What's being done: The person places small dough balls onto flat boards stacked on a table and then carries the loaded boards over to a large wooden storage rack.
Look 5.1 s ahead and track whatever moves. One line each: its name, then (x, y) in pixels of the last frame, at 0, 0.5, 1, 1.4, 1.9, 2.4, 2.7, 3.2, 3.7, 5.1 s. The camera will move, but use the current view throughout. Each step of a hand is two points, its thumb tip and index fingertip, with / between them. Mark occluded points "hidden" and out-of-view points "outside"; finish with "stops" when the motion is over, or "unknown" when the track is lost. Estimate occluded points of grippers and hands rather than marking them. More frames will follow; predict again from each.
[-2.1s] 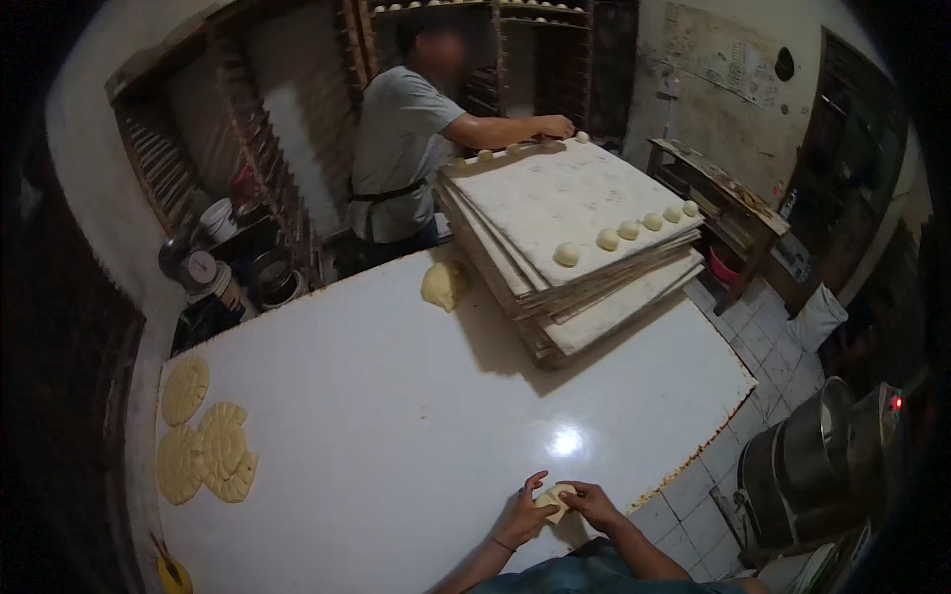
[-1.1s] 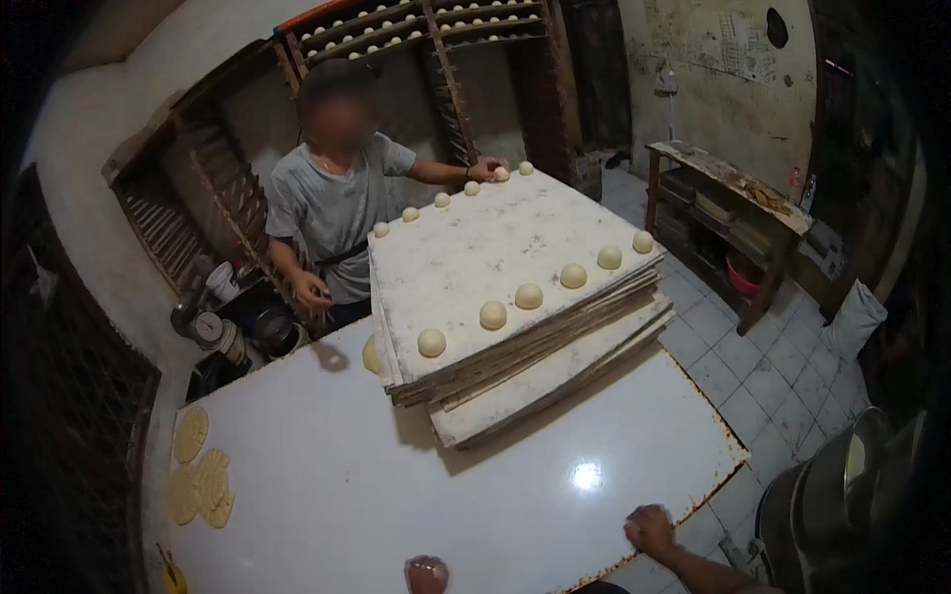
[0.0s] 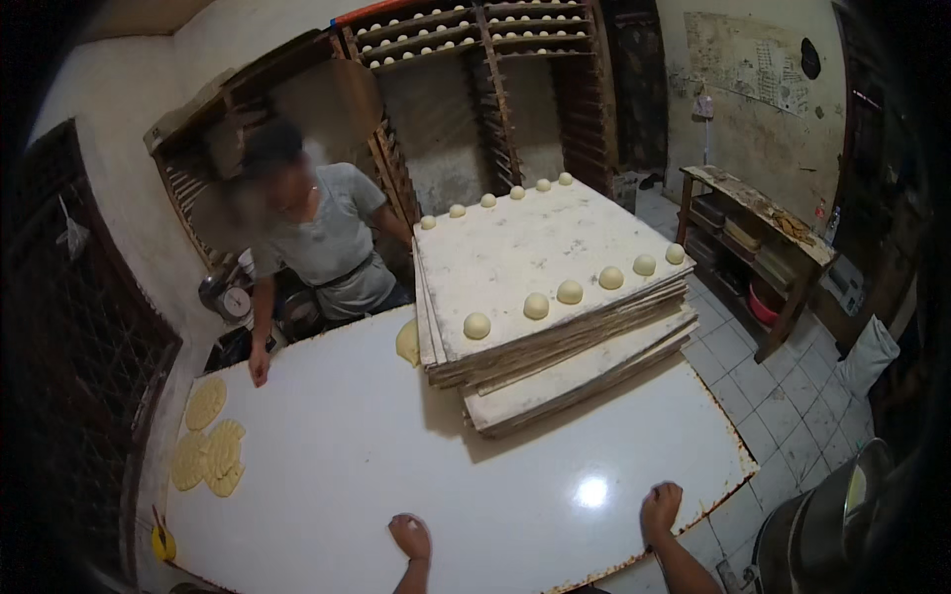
small dough ball: hidden hidden (527, 263) (511, 278) stops
small dough ball: hidden hidden (386, 523) (459, 280) (469, 293) stops
small dough ball: hidden hidden hidden hidden hidden (251, 473) (250, 478) (470, 553) hidden hidden
left hand: (429, 527)/(428, 528) (424, 547)/(422, 548) (374, 518)/(374, 514) (468, 294)/(461, 272) (386, 518)/(386, 515) (254, 467)/(246, 473) (260, 478)/(254, 479) (466, 554)/(471, 533) (507, 555)/(507, 550) (457, 523)/(451, 523)
right hand: (646, 509)/(647, 508) (634, 535)/(638, 531) (528, 279)/(523, 260) (639, 277)/(633, 266) (518, 517)/(516, 512) (406, 523)/(411, 516) (423, 516)/(428, 513) (494, 541)/(498, 535) (619, 524)/(622, 515) (618, 530)/(618, 530)

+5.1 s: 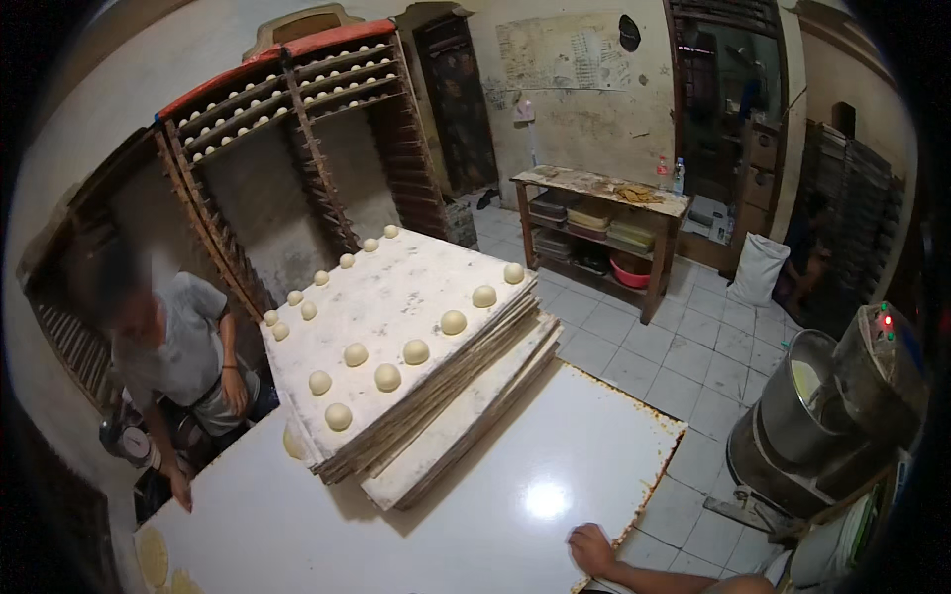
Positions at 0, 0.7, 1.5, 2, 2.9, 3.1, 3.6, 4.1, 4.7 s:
small dough ball: hidden (589, 536) (413, 303) stops
small dough ball: hidden outside (358, 334) (381, 327) stops
small dough ball: hidden hidden hidden hidden hidden hidden outside (580, 546) hidden
left hand: (420, 593)/outside (391, 592)/(389, 593) (373, 343)/(363, 322) (321, 486)/(314, 473) outside outside outside outside (422, 583)/(425, 583)
right hand: (574, 536)/(573, 536) (583, 533)/(582, 530) (474, 264)/(466, 242) (601, 411)/(595, 412) outside/(352, 589) outside/(355, 593) (479, 582)/(482, 569) (581, 560)/(580, 549) (576, 525)/(578, 523)

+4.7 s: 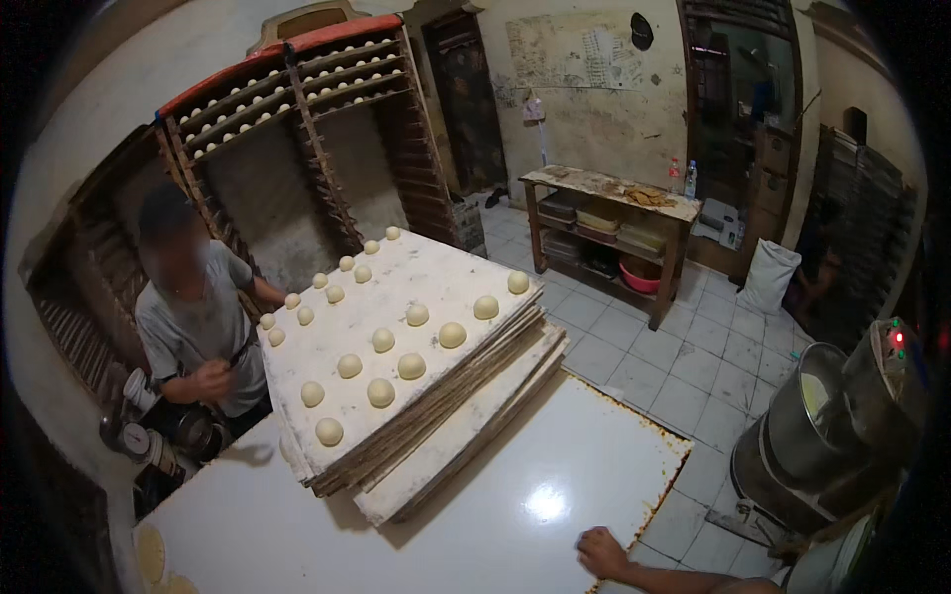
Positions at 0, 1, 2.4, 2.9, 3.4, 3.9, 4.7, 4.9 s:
small dough ball: hidden hidden (454, 280) (428, 299) stops
left hand: (419, 593)/(422, 593) outside (462, 286)/(451, 268) outside outside outside outside outside
right hand: (578, 544)/(580, 543) (582, 544)/(584, 542) (638, 341)/(634, 348) (498, 528)/(484, 523) outside outside/(351, 591) (561, 559)/(565, 552) (552, 589)/(550, 584)

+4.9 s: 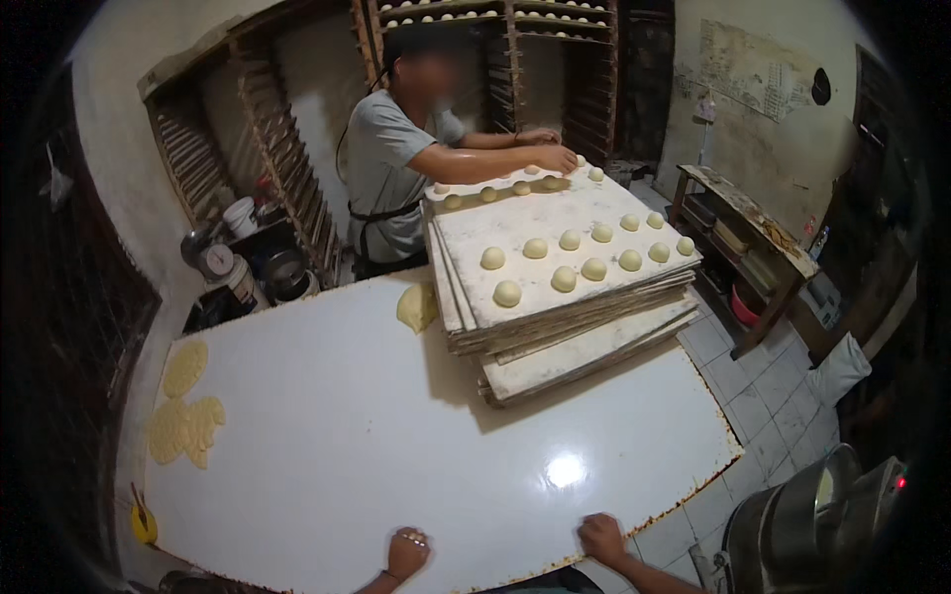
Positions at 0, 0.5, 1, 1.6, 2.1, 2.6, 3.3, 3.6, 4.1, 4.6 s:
small dough ball: hidden hidden hidden hidden (563, 215) (518, 217) stops
small dough ball: (418, 539) (416, 499) hidden hidden (376, 528) (486, 223) stops
small dough ball: hidden hidden hidden hidden hidden hidden (202, 455) (207, 455) (359, 527) (447, 526)
left hand: (426, 538)/(422, 537) (422, 507)/(422, 508) (415, 537)/(412, 537) (409, 525)/(406, 527) (380, 517)/(371, 515) (490, 232)/(485, 219) (246, 505)/(242, 502) (222, 453)/(215, 454) (390, 532)/(387, 504) (458, 522)/(454, 513)
right hand: (590, 527)/(592, 521) (605, 484)/(605, 484) (591, 520)/(592, 519) (579, 523)/(582, 519) (567, 226)/(565, 210) (583, 196)/(569, 176) (419, 515)/(411, 504) (358, 481)/(356, 470) (393, 518)/(396, 511) (611, 509)/(615, 506)

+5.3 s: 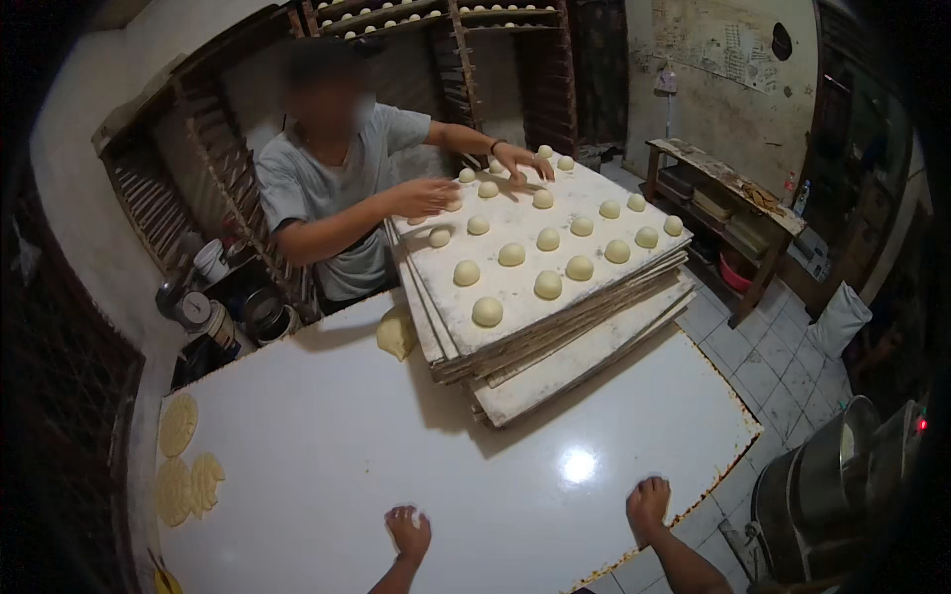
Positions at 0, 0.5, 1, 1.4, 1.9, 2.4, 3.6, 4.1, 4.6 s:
small dough ball: hidden hidden hidden (649, 491) (607, 165) (600, 182) stops
small dough ball: (415, 518) (406, 519) (399, 520) (393, 521) (428, 349) hidden hidden hidden (571, 188)
small dough ball: hidden hidden hidden hidden hidden hidden hidden (383, 582) (602, 547)
small dough ball: hidden hidden hidden hidden hidden hidden (219, 504) (382, 593) (462, 573)
left hand: (436, 525)/(430, 525) (439, 540)/(436, 539) (406, 516)/(405, 521) (393, 523)/(393, 523) (445, 349)/(432, 345) (590, 186)/(576, 176) (224, 494)/(218, 497) (384, 593)/(390, 570) (461, 548)/(458, 540)
right hand: (631, 498)/(632, 497) (613, 512)/(614, 513) (620, 508)/(620, 510) (656, 481)/(651, 480) (606, 183)/(604, 169) (767, 238)/(753, 233) (389, 494)/(401, 493) (371, 560)/(377, 567) (628, 526)/(638, 513)

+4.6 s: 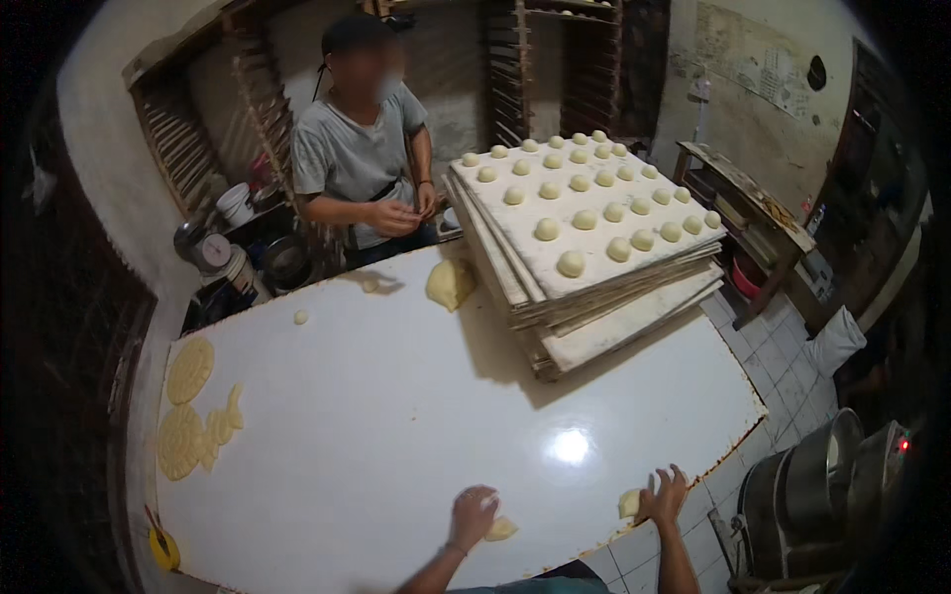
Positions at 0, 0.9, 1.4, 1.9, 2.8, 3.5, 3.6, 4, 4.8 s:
small dough ball: (630, 503) (642, 483) (642, 485) (643, 486) (602, 251) stops
small dough ball: (499, 527) (432, 500) hidden hidden (557, 267) stops
small dough piece: hidden hidden hidden hidden hidden (226, 438) (218, 445) (360, 538) (421, 509)
left hand: (500, 501)/(496, 493) (441, 496)/(439, 503) (455, 499)/(454, 500) (392, 498)/(394, 502) (558, 287)/(533, 248) (231, 433)/(221, 440) (222, 435)/(215, 439) (368, 546)/(362, 528) (527, 529)/(523, 521)
right hand: (653, 485)/(662, 472) (641, 482)/(643, 481) (617, 482)/(618, 479) (649, 478)/(647, 477) (669, 342)/(663, 338) (453, 470)/(456, 471) (451, 466)/(454, 467) (404, 509)/(404, 507) (635, 469)/(639, 464)

